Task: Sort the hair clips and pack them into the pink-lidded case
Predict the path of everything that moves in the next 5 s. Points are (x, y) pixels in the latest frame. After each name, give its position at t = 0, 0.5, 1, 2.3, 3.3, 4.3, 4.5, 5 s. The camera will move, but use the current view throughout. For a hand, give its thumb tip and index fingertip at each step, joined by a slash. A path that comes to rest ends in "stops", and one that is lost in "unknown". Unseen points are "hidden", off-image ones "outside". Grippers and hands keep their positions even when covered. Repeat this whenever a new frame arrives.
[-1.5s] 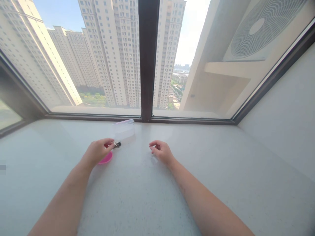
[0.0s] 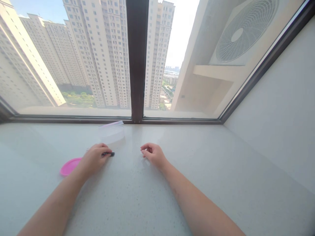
bunch of hair clips: (108, 154) (99, 152) stops
left hand: (111, 154)/(112, 154) (125, 162)/(117, 170) (132, 167)/(122, 174) (133, 164)/(122, 174) (138, 173)/(132, 180) (137, 169)/(134, 175) (136, 169)/(136, 171) (131, 161)/(135, 162)
right hand: (142, 152)/(141, 150) (142, 152)/(141, 151) (142, 151)/(141, 153) (144, 146)/(142, 152) (146, 150)/(156, 159) (156, 151)/(163, 158) (159, 149)/(165, 156) (160, 148)/(162, 156)

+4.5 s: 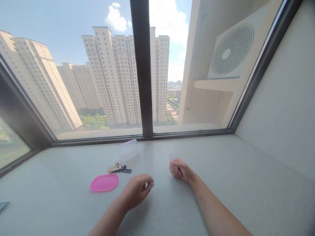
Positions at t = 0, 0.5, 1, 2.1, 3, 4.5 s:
pink oval lid: (104, 183) (104, 183) (104, 183) (104, 183) (104, 183) (132, 194)
clear plastic case: (128, 150) (128, 150) (128, 150) (128, 150) (155, 155) (160, 157)
bunch of hair clips: (120, 169) (120, 169) (120, 169) (120, 169) (120, 169) (134, 171)
left hand: (152, 184)/(153, 188) (147, 177)/(151, 178) (146, 172)/(149, 173) (125, 155)/(115, 143) (152, 161)/(146, 148) (138, 173)/(137, 165)
right hand: (172, 163)/(178, 171) (173, 163)/(176, 171) (172, 163)/(174, 173) (168, 161)/(171, 170) (178, 151)/(176, 158) (178, 152)/(176, 153)

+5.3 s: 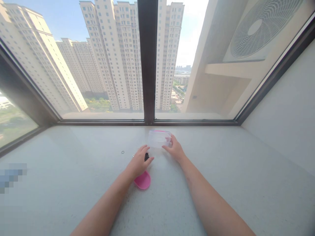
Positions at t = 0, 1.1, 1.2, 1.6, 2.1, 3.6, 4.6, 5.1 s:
bunch of hair clips: (146, 156) (143, 161) (144, 161) (146, 161) (148, 160) (150, 164) stops
gold bow hair clip: hidden hidden hidden (138, 159) (141, 156) (143, 154) (144, 152) (145, 151)
gold bow hair clip: hidden hidden hidden hidden (146, 158) (148, 157) (149, 154) (150, 152)
left hand: (152, 157)/(151, 148) (140, 157)/(143, 154) (138, 160)/(143, 157) (140, 162)/(144, 161) (139, 153)/(140, 157) (142, 154)/(141, 155) (141, 155)/(144, 145) (143, 154)/(143, 144)
right hand: (164, 146)/(167, 134) (153, 166)/(141, 160) (153, 165)/(143, 160) (154, 161)/(147, 159) (155, 161)/(148, 158) (152, 159)/(150, 158) (151, 153)/(153, 155) (153, 151)/(155, 152)

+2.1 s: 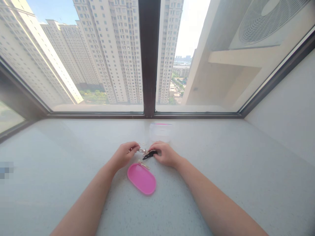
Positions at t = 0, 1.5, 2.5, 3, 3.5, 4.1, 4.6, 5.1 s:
gold bow hair clip: (141, 150) (143, 149) (145, 147) (145, 145) (145, 146) (144, 143) (141, 143) (142, 141)
gold bow hair clip: (146, 152) (149, 151) (150, 148) (151, 147) (150, 146) (151, 149) (156, 150) (155, 145)
left hand: (139, 148)/(140, 151) (142, 149)/(141, 150) (141, 150)/(144, 139) (143, 149)/(143, 138) (146, 151)/(145, 141) (143, 146)/(143, 144) (142, 143)/(141, 144) (144, 145)/(140, 145)
right hand: (156, 155)/(149, 152) (153, 153)/(151, 153) (153, 148)/(155, 149) (154, 145)/(156, 147) (155, 145)/(156, 146) (154, 147)/(154, 148) (157, 143)/(157, 143) (155, 147)/(152, 139)

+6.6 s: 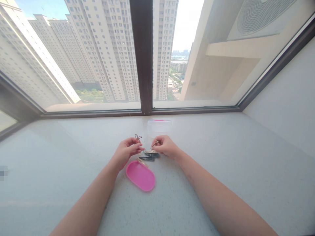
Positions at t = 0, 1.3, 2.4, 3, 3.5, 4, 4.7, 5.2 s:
gold bow hair clip: (157, 143) (150, 140) (154, 145) (151, 142) (150, 142) (152, 142) (152, 142) (150, 141)

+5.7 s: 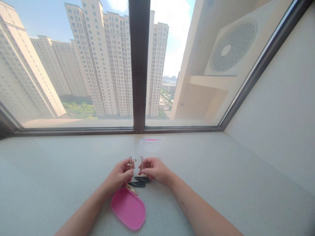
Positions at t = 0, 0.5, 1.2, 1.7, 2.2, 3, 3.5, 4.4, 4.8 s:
left hand: (135, 172)/(134, 170) (135, 169)/(135, 168) (136, 167)/(136, 166) (136, 168)/(136, 166) (135, 168)/(135, 166) (136, 167)/(137, 165) (137, 167)/(137, 166) (136, 167)/(137, 162) (136, 167)/(137, 161)

